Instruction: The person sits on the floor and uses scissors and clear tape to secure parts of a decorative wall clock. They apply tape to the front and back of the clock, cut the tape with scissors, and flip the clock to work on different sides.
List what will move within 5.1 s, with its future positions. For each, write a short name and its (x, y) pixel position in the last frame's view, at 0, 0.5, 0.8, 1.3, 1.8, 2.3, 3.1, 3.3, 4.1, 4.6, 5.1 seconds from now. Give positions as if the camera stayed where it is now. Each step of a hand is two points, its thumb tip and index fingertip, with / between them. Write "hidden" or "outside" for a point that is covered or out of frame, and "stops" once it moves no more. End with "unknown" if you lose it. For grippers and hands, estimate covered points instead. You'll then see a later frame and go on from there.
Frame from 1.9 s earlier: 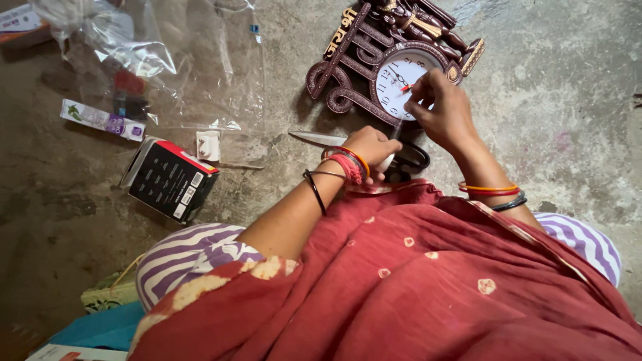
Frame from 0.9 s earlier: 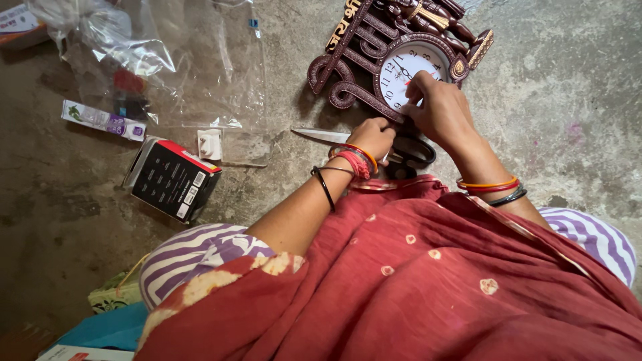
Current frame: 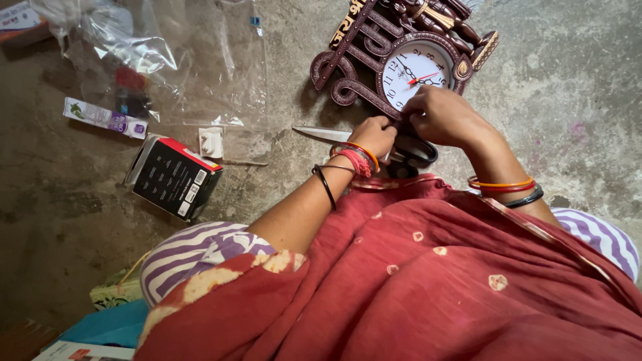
decorative brown wall clock: (400, 53) (400, 53) (400, 53) (401, 48) (400, 42) (404, 31) (399, 31) (396, 31) (393, 32) (396, 37) (392, 40)
roll of clear tape: (385, 156) (384, 155) (384, 155) hidden hidden hidden hidden hidden hidden hidden (414, 112)
left hand: (393, 129)/(396, 128) (394, 125)/(393, 128) (394, 126)/(394, 127) (392, 124)/(391, 124) (402, 109)/(398, 117) (414, 96)/(413, 102) (428, 90)/(428, 91) (432, 99)/(430, 92) (420, 89)/(414, 91) (428, 83)/(413, 93) (429, 84)/(417, 95)
right hand: (419, 119)/(407, 114) (414, 122)/(410, 115) (405, 115)/(410, 110) (412, 125)/(405, 105) (414, 110)/(422, 85) (430, 97)/(440, 73) (440, 80)/(443, 64) (445, 77)/(448, 60) (444, 78)/(443, 59) (449, 71)/(444, 56) (446, 76)/(443, 63)

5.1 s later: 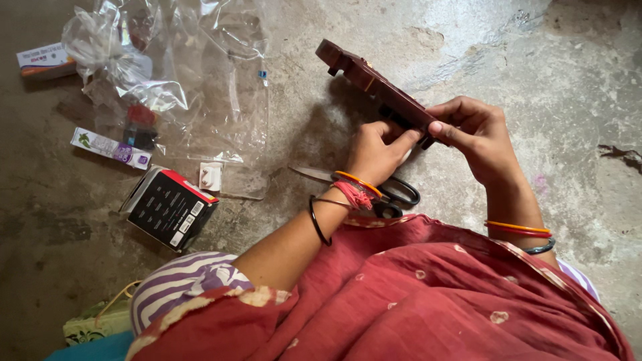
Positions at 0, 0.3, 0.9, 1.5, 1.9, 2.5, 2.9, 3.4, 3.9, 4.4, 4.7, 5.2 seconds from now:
decorative brown wall clock: (385, 92) (383, 90) (391, 91) (390, 90) (395, 98) (398, 98) (400, 96) (400, 99) (407, 100) (401, 102) stops
black-handled scissors: (380, 194) (380, 194) (380, 194) (377, 198) (438, 215) (511, 216) (520, 217) (506, 213) (500, 206) (458, 206) stops
left hand: (418, 132)/(407, 140) (417, 132)/(408, 140) (419, 131)/(412, 139) (418, 131)/(412, 129) (420, 137)/(411, 144) (425, 138)/(419, 140) (428, 136)/(422, 143) (431, 142)/(429, 139) (434, 153)/(429, 139) (429, 156)/(426, 138) (429, 159)/(423, 140) (430, 161)/(417, 142)
right hand: (433, 126)/(430, 115) (438, 124)/(434, 109) (469, 200)/(463, 191) (387, 210)/(388, 199) (467, 229)/(463, 205) (541, 244)/(531, 226) (545, 251)/(539, 228) (537, 236)/(519, 217) (520, 227)/(514, 210) (492, 186)/(488, 181) (442, 150)/(455, 125) (441, 142)/(446, 126)

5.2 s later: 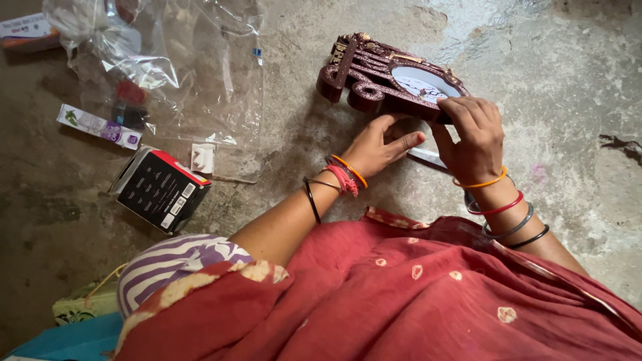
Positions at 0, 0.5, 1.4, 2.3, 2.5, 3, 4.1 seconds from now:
decorative brown wall clock: (393, 79) (397, 79) (397, 76) (398, 79) (410, 80) (398, 79) (399, 69)
left hand: (424, 138)/(413, 121) (427, 138)/(421, 118) (423, 129)/(421, 111) (421, 132)/(417, 119) (421, 142)/(414, 117) (405, 202)/(381, 202) (448, 168)/(458, 82)
right hand: (436, 120)/(441, 103) (440, 116)/(445, 100) (441, 113)/(452, 88) (434, 122)/(448, 106) (431, 130)/(441, 112) (399, 148)/(406, 134) (440, 143)/(440, 137)

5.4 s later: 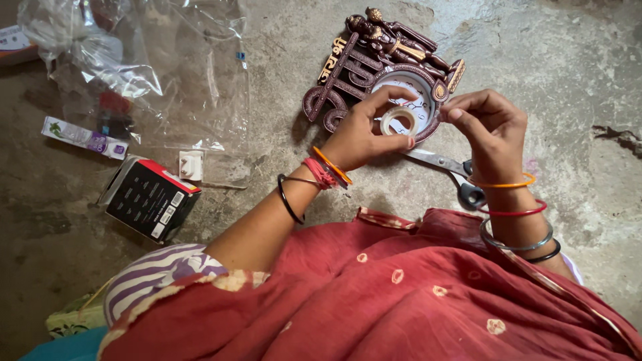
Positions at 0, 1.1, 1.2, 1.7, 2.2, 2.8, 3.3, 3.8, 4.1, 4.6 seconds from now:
roll of clear tape: (399, 123) (359, 156) (361, 155) (363, 156) (364, 158) (364, 158) (364, 157) (360, 156) (361, 152) (364, 147)
left hand: (412, 143)/(410, 108) (362, 152)/(369, 153) (362, 151)/(371, 153) (362, 151)/(369, 146) (365, 154)/(364, 131) (362, 157)/(362, 130) (362, 158)/(366, 133) (360, 149)/(361, 128) (362, 151)/(362, 123) (366, 143)/(363, 117)
right hand: (454, 111)/(455, 110) (392, 115)/(397, 114) (390, 114)/(396, 113) (389, 115)/(396, 113) (386, 117)/(398, 107) (384, 129)/(386, 124) (380, 133)/(383, 125) (391, 142)/(384, 123) (403, 240)/(389, 221) (379, 300)/(365, 285)

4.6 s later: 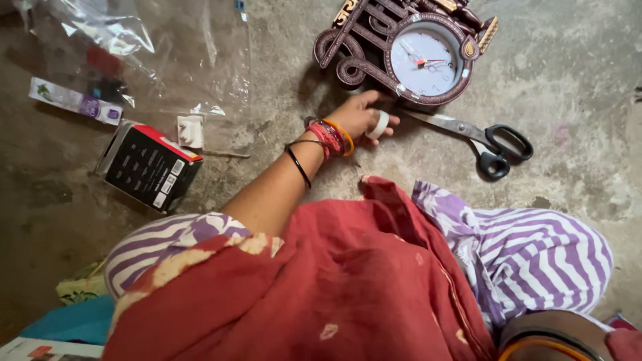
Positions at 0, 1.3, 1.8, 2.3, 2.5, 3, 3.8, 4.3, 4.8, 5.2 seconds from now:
decorative brown wall clock: (404, 42) (403, 41) (403, 35) (409, 29) (411, 27) (414, 26) (396, 55) (399, 42) stops
roll of clear tape: (378, 124) (390, 124) (397, 117) (386, 117) (388, 119) (396, 113) hidden hidden hidden hidden
left hand: (382, 120)/(378, 94) (386, 128)/(405, 105) (399, 111)/(410, 104) (385, 112)/(399, 98) (383, 111)/(401, 105) (415, 91)/(411, 85) (417, 84)/(425, 81) (417, 70)/(420, 74) (426, 62)/(410, 85) (430, 61)/(414, 91)
right hand: (398, 276)/(384, 262) (405, 101)/(416, 77) (406, 91)/(425, 70) (422, 81)/(447, 64) (426, 76)/(452, 59) (432, 68)/(462, 57) (436, 67)/(440, 57) (430, 71)/(448, 40) (439, 69)/(457, 46) (466, 75)/(477, 46)

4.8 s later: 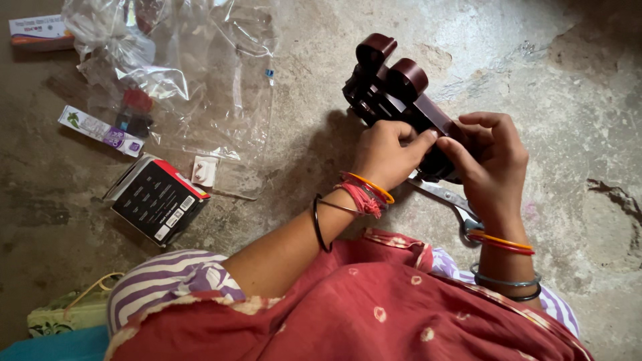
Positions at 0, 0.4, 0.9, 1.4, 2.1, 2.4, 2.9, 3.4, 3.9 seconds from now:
decorative brown wall clock: (407, 108) (411, 110) (423, 115) stops
black-handled scissors: (456, 203) (456, 203) (464, 207) (468, 212) (474, 232) (480, 233) (486, 234) (484, 230) (481, 231)
left hand: (434, 132)/(416, 149) (438, 131)/(419, 156) (447, 136)/(430, 158) (441, 139)/(417, 119) (443, 140)/(421, 122) (443, 139)/(421, 121) (438, 138)/(419, 122) (431, 139)/(421, 123) (426, 140)/(421, 125)
right hand: (446, 140)/(465, 122) (470, 149)/(482, 125) (486, 228)/(487, 220) (494, 235)/(492, 214) (491, 267)/(481, 245) (495, 272)/(486, 250) (510, 283)/(492, 249) (510, 278)/(487, 250) (503, 275)/(484, 251)

